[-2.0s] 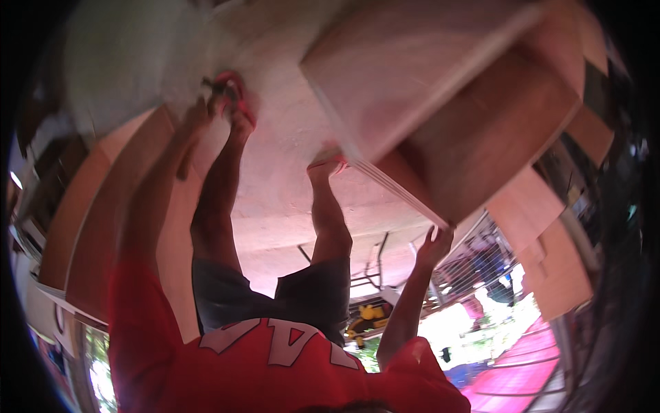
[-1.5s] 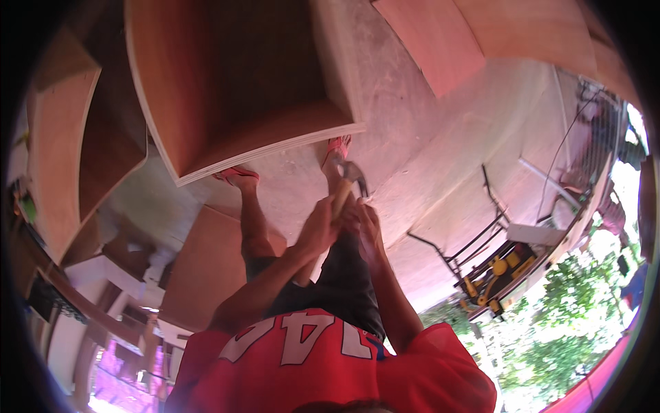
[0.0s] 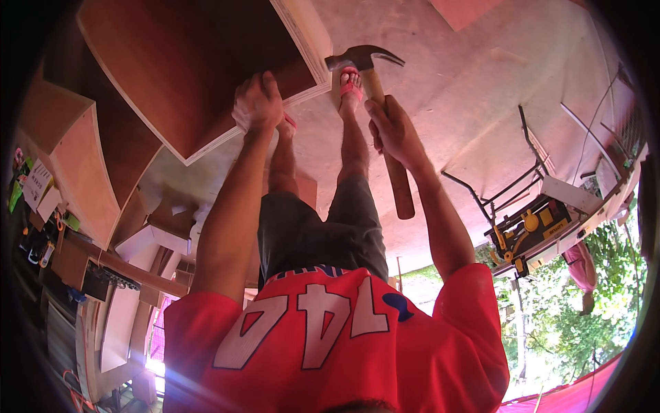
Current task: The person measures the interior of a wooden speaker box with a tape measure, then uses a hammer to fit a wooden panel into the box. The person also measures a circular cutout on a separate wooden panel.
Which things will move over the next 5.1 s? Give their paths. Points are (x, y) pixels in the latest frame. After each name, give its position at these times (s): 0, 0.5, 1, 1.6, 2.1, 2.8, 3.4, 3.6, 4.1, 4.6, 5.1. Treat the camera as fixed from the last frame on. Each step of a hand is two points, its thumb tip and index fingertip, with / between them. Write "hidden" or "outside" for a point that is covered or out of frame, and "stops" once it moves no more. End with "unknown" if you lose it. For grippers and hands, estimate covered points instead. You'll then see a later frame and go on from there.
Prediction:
claw hammer with wooden handle: (384, 119) (365, 114) (375, 129) (384, 128) (397, 103) (367, 82) (366, 123) (356, 138) (394, 161) (395, 155) (371, 104)
open plywood speaker box: (201, 62) (200, 50) (202, 54) (216, 73) (213, 70) (207, 49) (208, 51) (205, 56) (209, 67) (200, 56) (197, 35)
left hand: (269, 74)/(264, 81) (266, 75)/(261, 82) (266, 75)/(259, 82) (272, 77)/(269, 83) (271, 76)/(268, 82) (266, 80)/(261, 85) (266, 78)/(261, 85) (270, 76)/(265, 81) (298, 63)/(288, 71) (329, 74)/(305, 61) (321, 106)/(308, 77)
right hand: (373, 102)/(380, 115) (358, 97)/(364, 107) (365, 110)/(372, 122) (371, 110)/(378, 124) (384, 77)/(387, 90) (358, 62)/(356, 75) (351, 108)/(355, 110) (345, 125)/(349, 127) (387, 141)/(387, 150) (390, 134)/(389, 143) (354, 117)/(364, 99)

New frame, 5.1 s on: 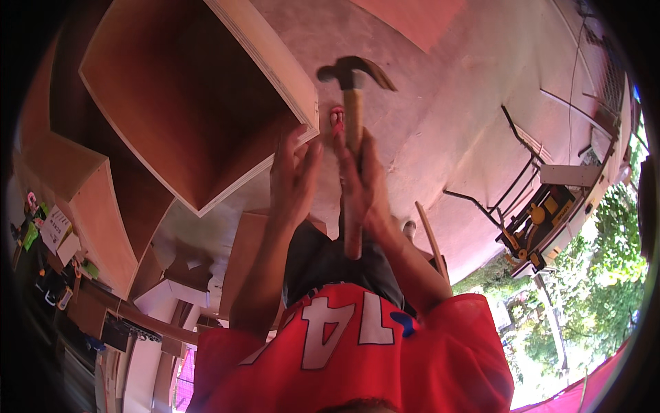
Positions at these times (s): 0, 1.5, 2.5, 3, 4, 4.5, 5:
claw hammer with wooden handle: (354, 139) hidden hidden (252, 151) (355, 95) (348, 113) (324, 108)
open plywood speaker box: (199, 98) (238, 80) (206, 92) (188, 105) (189, 74) (191, 75) (194, 64)
left hand: (312, 148)/(297, 125) (253, 126)/(261, 128) (271, 99)/(279, 102) (254, 139)/(262, 144) (307, 102)/(337, 80) (315, 106)/(338, 95) (287, 125)/(308, 91)
right hand: (341, 153)/(348, 136) (302, 154)/(314, 115) (308, 138)/(319, 116) (319, 135)/(327, 123) (301, 115)/(304, 121) (295, 114)/(300, 120) (289, 110)/(291, 118)

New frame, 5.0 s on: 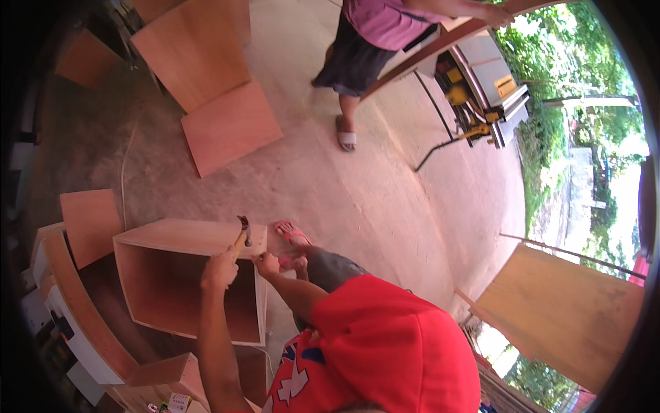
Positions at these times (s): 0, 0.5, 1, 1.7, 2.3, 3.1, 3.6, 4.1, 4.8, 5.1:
claw hammer with wooden handle: (235, 249) (252, 337) (286, 400) outside stops
open plywood speaker box: (191, 277) (193, 285) (198, 299) stops
plywood panel with circular cutout: hidden hidden outside hidden hidden (407, 368) (398, 385) (389, 381) (391, 387) (384, 390)
left hand: (232, 268)/(229, 247) (279, 347)/(272, 346) (311, 388)/(301, 393) outside (296, 387)/(298, 385) (383, 354)/(395, 360) (362, 389)/(377, 386) (402, 367)/(412, 363) (403, 348)/(410, 342) (385, 345)/(388, 338)
right hand: (250, 255)/(259, 257) (266, 251)/(269, 247) (259, 235)/(259, 224) (290, 254)/(289, 245) (302, 272)/(301, 264) (293, 259)/(291, 248) (307, 256)/(305, 246) (284, 305)/(281, 295) (343, 382)/(338, 378) (329, 388)/(324, 384)

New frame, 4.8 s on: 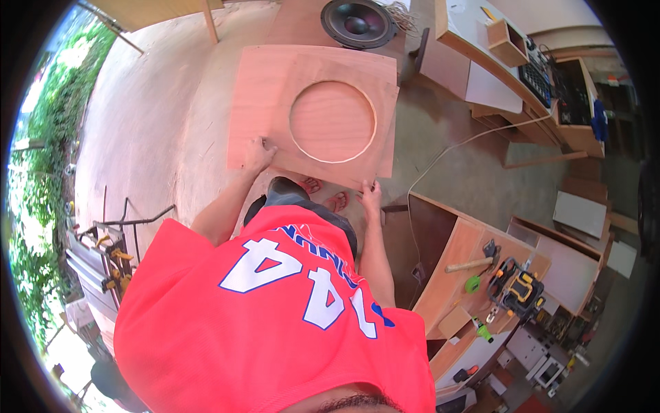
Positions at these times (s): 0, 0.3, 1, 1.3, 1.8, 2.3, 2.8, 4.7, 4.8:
plywood panel with circular cutout: (332, 122) (339, 139) (350, 153) (351, 152) (334, 142) (325, 136) (329, 129) stops
left hand: (274, 148)/(263, 140) (285, 184)/(276, 181) (305, 201)/(301, 199) (293, 112)/(288, 98) (267, 160)/(256, 149) (264, 181)/(254, 166) (272, 181)/(261, 167) (250, 161)/(251, 165) (251, 163)/(253, 168)
right hand: (366, 180)/(368, 178) (385, 188)/(386, 186) (389, 192)/(382, 195) (347, 198)/(358, 208) (369, 185)/(381, 184) (367, 187)/(375, 189) (382, 183)/(387, 182) (465, 246)/(462, 246) (476, 271)/(476, 275)

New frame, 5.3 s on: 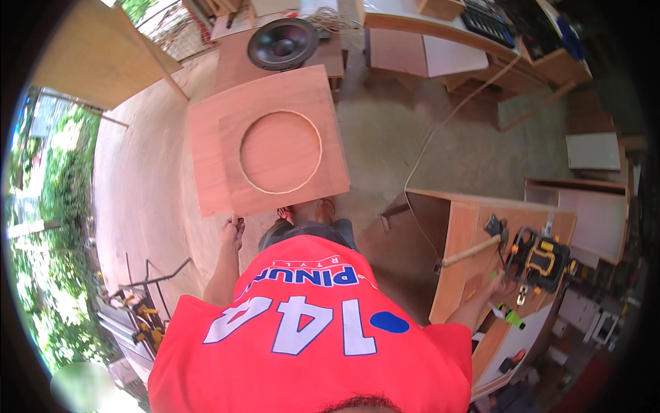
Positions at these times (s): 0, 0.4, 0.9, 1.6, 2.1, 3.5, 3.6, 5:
green tape measure: (497, 277) (533, 272) (278, 199) (272, 196) (269, 150) (273, 157) (273, 157) (296, 150)
left hand: (233, 214)/(236, 214) (237, 216)/(238, 215) (287, 194)/(286, 183) (267, 188)/(276, 187) (239, 162)/(237, 160) (236, 168)/(234, 167) (236, 168)/(235, 167) (293, 138)/(295, 146)
right hand: (500, 268)/(497, 278) (538, 264)/(537, 272) (287, 213)/(273, 174) (262, 189)/(274, 181) (265, 155)/(270, 150) (269, 163)/(274, 155) (269, 163)/(274, 155) (307, 148)/(306, 149)

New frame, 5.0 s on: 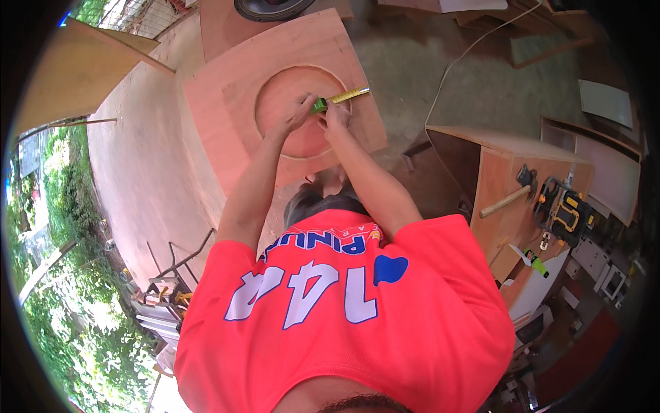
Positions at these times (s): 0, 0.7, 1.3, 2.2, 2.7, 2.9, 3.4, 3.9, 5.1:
green tape measure: (319, 105) (309, 106) (306, 110) (311, 110) (320, 109) (315, 123) (306, 121) stops
left hand: (314, 94)/(317, 100) (306, 91)/(308, 103) (306, 93)/(306, 105) (307, 93)/(308, 107) (313, 102)/(310, 106) (304, 124)/(305, 126) (243, 142)/(239, 139) (248, 135)/(248, 134) (248, 132)/(248, 134)
right hand: (329, 101)/(328, 101) (327, 102)/(323, 105) (325, 108)/(322, 113) (329, 107)/(325, 114) (333, 102)/(331, 103) (319, 105)/(320, 108) (283, 115)/(284, 112) stops

